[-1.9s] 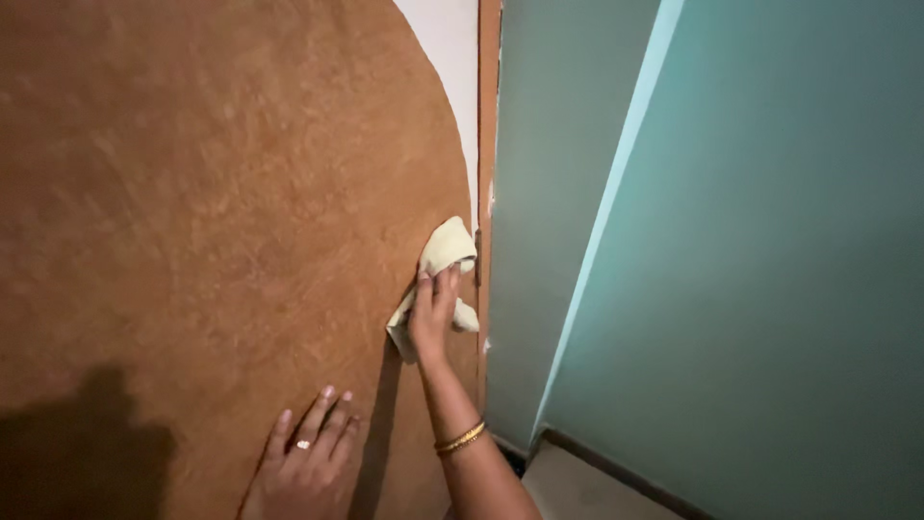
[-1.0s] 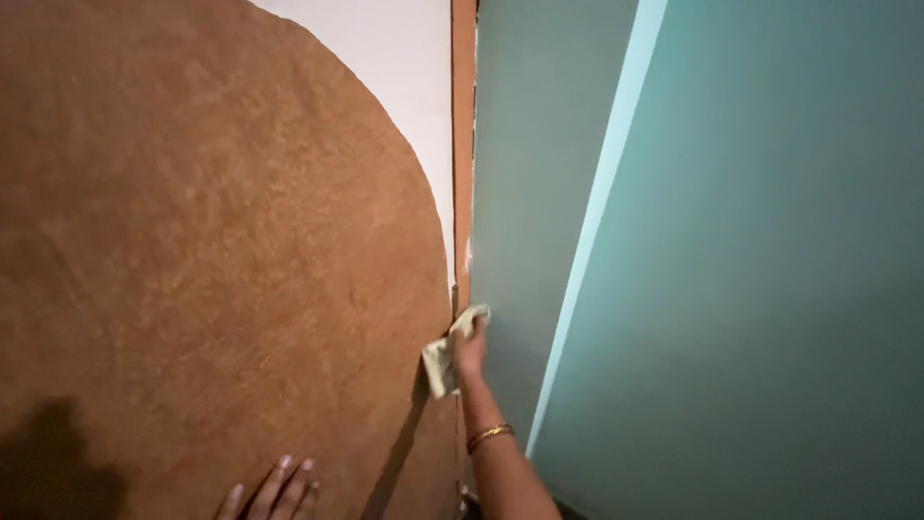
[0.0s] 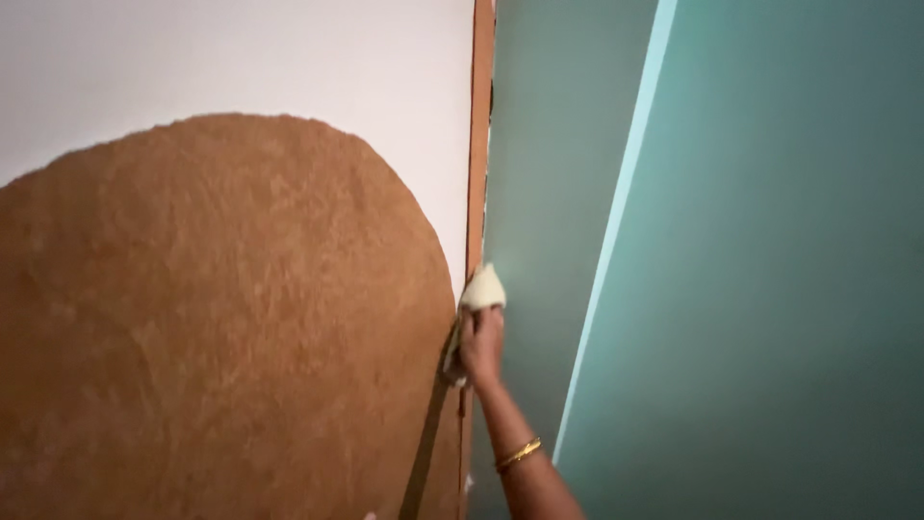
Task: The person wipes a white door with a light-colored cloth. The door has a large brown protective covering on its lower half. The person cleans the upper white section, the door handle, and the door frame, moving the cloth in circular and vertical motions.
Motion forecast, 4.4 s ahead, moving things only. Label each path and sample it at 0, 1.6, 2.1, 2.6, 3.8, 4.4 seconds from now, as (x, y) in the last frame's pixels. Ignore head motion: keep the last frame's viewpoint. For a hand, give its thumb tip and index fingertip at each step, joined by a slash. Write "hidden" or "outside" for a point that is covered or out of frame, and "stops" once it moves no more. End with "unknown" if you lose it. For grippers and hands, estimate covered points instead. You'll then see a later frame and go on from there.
pale green cloth: (479, 303) (451, 121) outside (420, 200) (453, 211) (449, 296)
right hand: (469, 310)/(479, 288) (431, 134)/(440, 94) outside (397, 209)/(397, 173) (434, 234)/(445, 203) (431, 315)/(439, 282)

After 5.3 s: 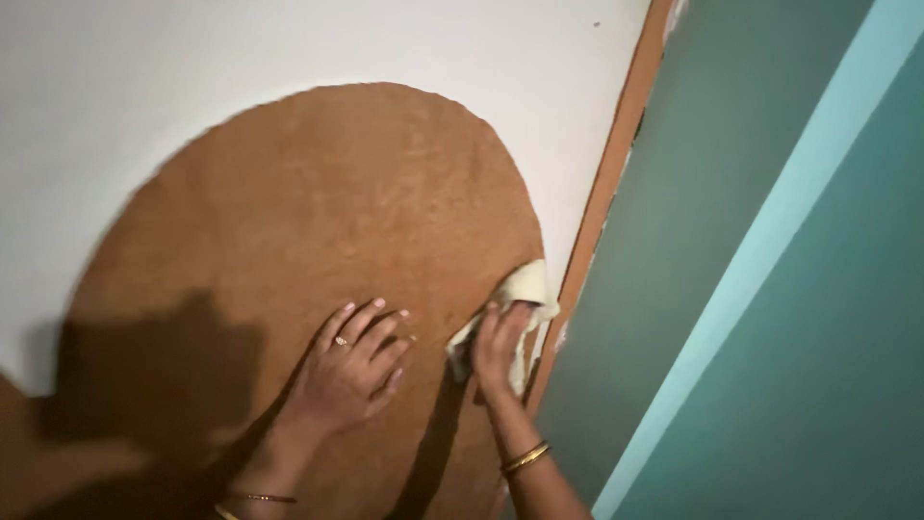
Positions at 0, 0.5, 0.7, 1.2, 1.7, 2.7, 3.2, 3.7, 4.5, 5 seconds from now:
pale green cloth: (513, 306) (464, 345) (412, 334) (476, 338) (434, 292) (377, 52) outside outside outside hidden
left hand: (397, 371)/(403, 339) (207, 410)/(239, 344) (196, 412)/(226, 349) (200, 411)/(221, 354) (205, 410)/(223, 350) (100, 374)/(42, 297) (82, 387)/(35, 310) (77, 388)/(29, 310) outside unknown
right hand: (490, 307)/(522, 287) (444, 358)/(458, 337) (385, 364)/(404, 326) (475, 317)/(502, 305) (413, 310)/(434, 270) (312, 46)/outside outside outside outside unknown

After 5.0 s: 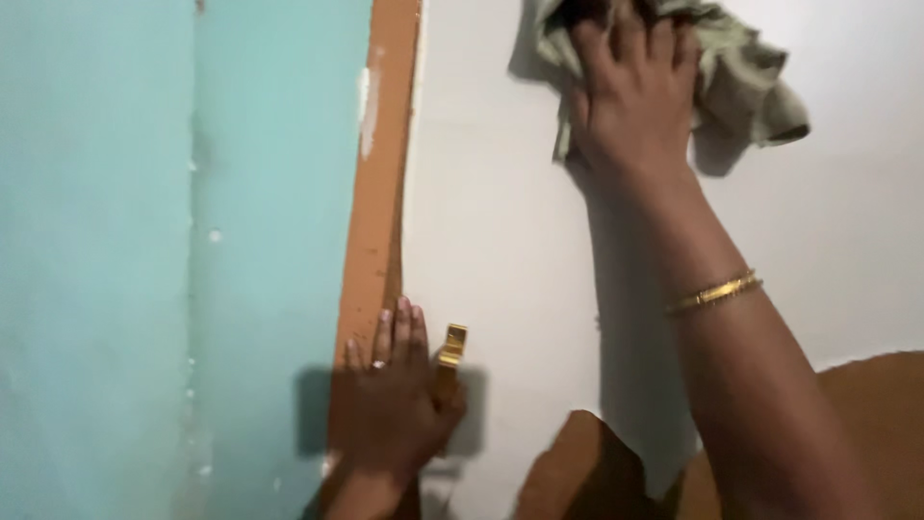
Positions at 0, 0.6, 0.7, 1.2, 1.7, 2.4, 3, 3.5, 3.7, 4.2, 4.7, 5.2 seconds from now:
pale green cloth: (679, 65) (418, 147) (436, 77) (445, 166) (627, 5) outside outside (764, 16) (771, 18) outside outside outside
left hand: (460, 379)/(414, 308) (454, 389)/(388, 312) (452, 389)/(388, 309) (453, 393)/(392, 309) (456, 391)/(393, 307) (447, 378)/(396, 310) (586, 354)/(562, 274) (589, 355)/(564, 275) (599, 356)/(577, 277) (675, 363)/(641, 290) (819, 366)/(807, 284) (839, 360)/(831, 273)
right hand: (582, 97)/(581, 40) (393, 181)/(362, 149) (401, 121)/(375, 81) (419, 202)/(394, 175) (522, 40)/outside outside outside (662, 44)/outside (670, 58)/outside outside outside outside

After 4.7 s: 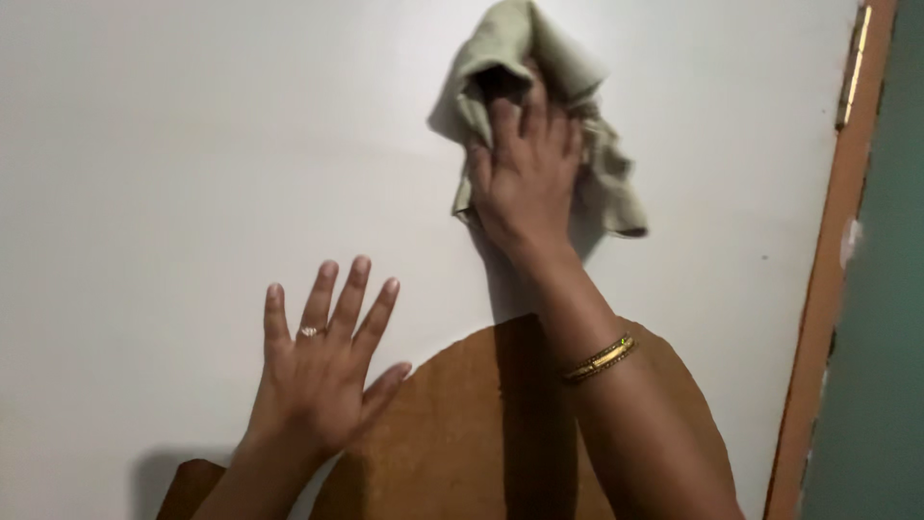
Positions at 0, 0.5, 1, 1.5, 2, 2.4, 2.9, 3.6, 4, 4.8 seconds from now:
pale green cloth: (537, 108) (727, 110) (721, 123) (838, 224) (720, 188) (816, 262) (681, 197) (410, 134) (102, 97) outside
left hand: (401, 368)/(385, 289) (409, 360)/(395, 278) (415, 362)/(400, 280) (419, 360)/(402, 277) (417, 362)/(400, 282) (414, 365)/(396, 281) (369, 378)/(364, 299) (33, 416)/outside outside outside
right hand: (486, 144)/(511, 96) (665, 106)/(708, 75) (665, 132)/(705, 96) (788, 207)/(833, 192) (666, 203)/(706, 170) (767, 242)/(810, 231) (621, 199)/(661, 178) (337, 154)/(375, 115) (18, 152)/(11, 87) outside

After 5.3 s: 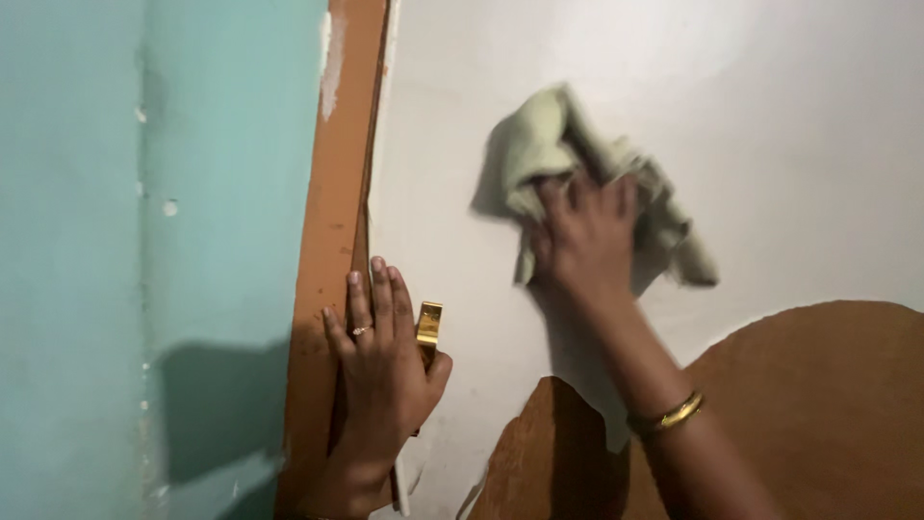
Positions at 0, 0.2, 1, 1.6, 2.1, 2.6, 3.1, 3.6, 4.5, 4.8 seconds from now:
pale green cloth: (592, 181) (546, 267) (671, 236) (818, 198) outside outside (923, 196) outside outside outside
left hand: (439, 352)/(388, 272) (438, 353)/(389, 273) (531, 399)/(517, 329) (663, 461)/(642, 397) (660, 432)/(645, 369) (719, 434)/(706, 363) (765, 404)/(760, 336) (759, 403)/(749, 337) stops
right hand: (533, 228)/(544, 181) (502, 307)/(505, 268) (613, 266)/(643, 228) (750, 230)/(788, 188) outside outside (853, 225)/(911, 186) outside outside outside

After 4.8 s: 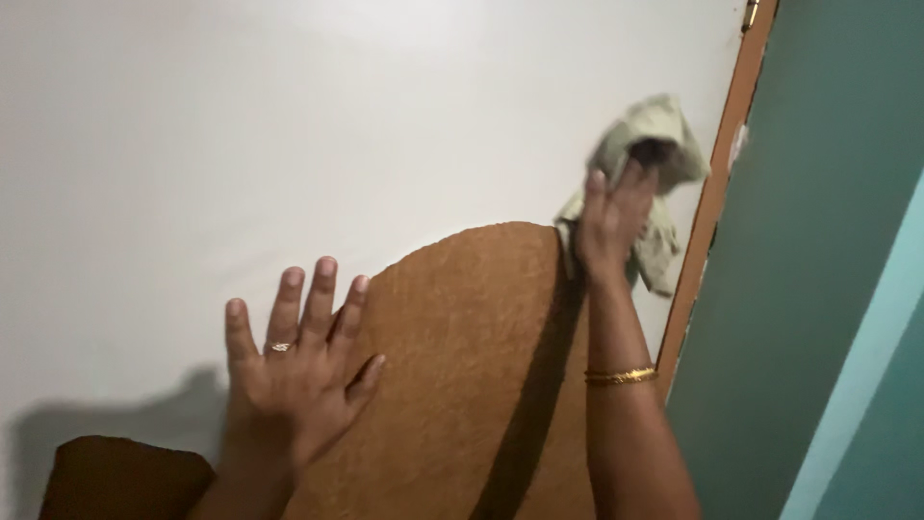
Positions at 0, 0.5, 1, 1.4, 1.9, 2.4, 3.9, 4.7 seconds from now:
pale green cloth: (645, 176) (321, 164) (401, 95) (371, 82) outside outside outside outside
left hand: (383, 358)/(360, 277) (370, 392)/(330, 326) (337, 434)/(292, 360) outside unknown
right hand: (597, 175)/(641, 156) (251, 226)/(259, 166) (337, 151)/(356, 85) (266, 102)/(312, 28) outside outside outside outside

